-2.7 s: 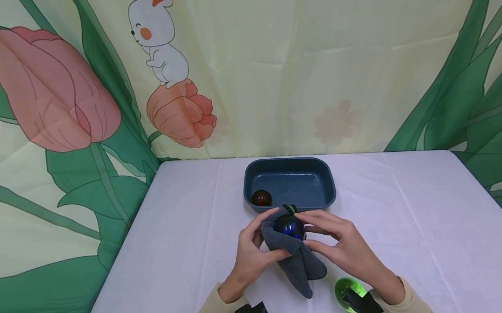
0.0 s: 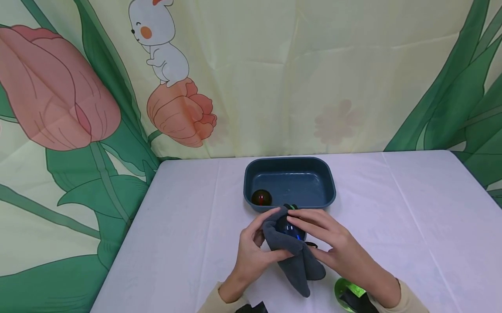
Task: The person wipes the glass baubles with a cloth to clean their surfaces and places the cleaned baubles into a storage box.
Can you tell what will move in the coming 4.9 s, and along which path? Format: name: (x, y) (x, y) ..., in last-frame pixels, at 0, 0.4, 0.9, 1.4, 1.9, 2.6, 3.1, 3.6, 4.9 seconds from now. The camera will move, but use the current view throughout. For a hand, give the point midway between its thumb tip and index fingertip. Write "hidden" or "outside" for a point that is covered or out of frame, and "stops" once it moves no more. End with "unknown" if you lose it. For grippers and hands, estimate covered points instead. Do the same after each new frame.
blue glass bauble: (292, 229) (293, 228) (298, 221) (300, 211) (303, 199) (297, 192) (294, 194) (293, 194) (282, 198)
dark grey cloth: (293, 255) (292, 255) (289, 248) (284, 243) (280, 244) (279, 246) stops
left hand: (288, 228) (287, 227) (284, 222) (279, 222) (275, 226) (274, 228) (275, 230) stops
right hand: (298, 235) (300, 233) (302, 225) (305, 216) (306, 202) (299, 193) (297, 193) (295, 194) (302, 197)

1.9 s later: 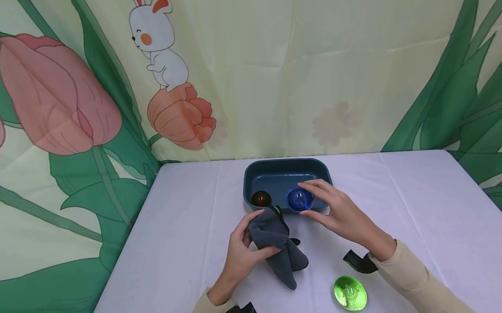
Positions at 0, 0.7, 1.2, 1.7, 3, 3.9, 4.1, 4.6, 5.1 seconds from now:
blue glass bauble: (300, 199) (294, 192) (292, 194) (291, 195) (280, 198) stops
right hand: (304, 203) (298, 193) (295, 194) (294, 195) (301, 197) (319, 255) (325, 267) (339, 287) (342, 296)

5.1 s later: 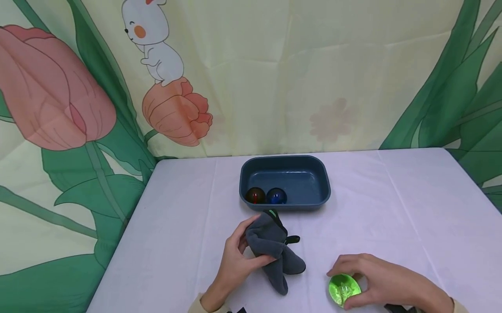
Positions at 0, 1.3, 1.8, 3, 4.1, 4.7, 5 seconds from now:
green glass bauble: (344, 290) (308, 236) (292, 229) (284, 225) stops
dark grey cloth: (275, 249) (275, 248) (279, 248) (283, 245) stops
left hand: (270, 234) (271, 232) (279, 232) (284, 228) stops
right hand: (337, 294) (306, 239) (291, 229) (282, 222) (295, 231) stops

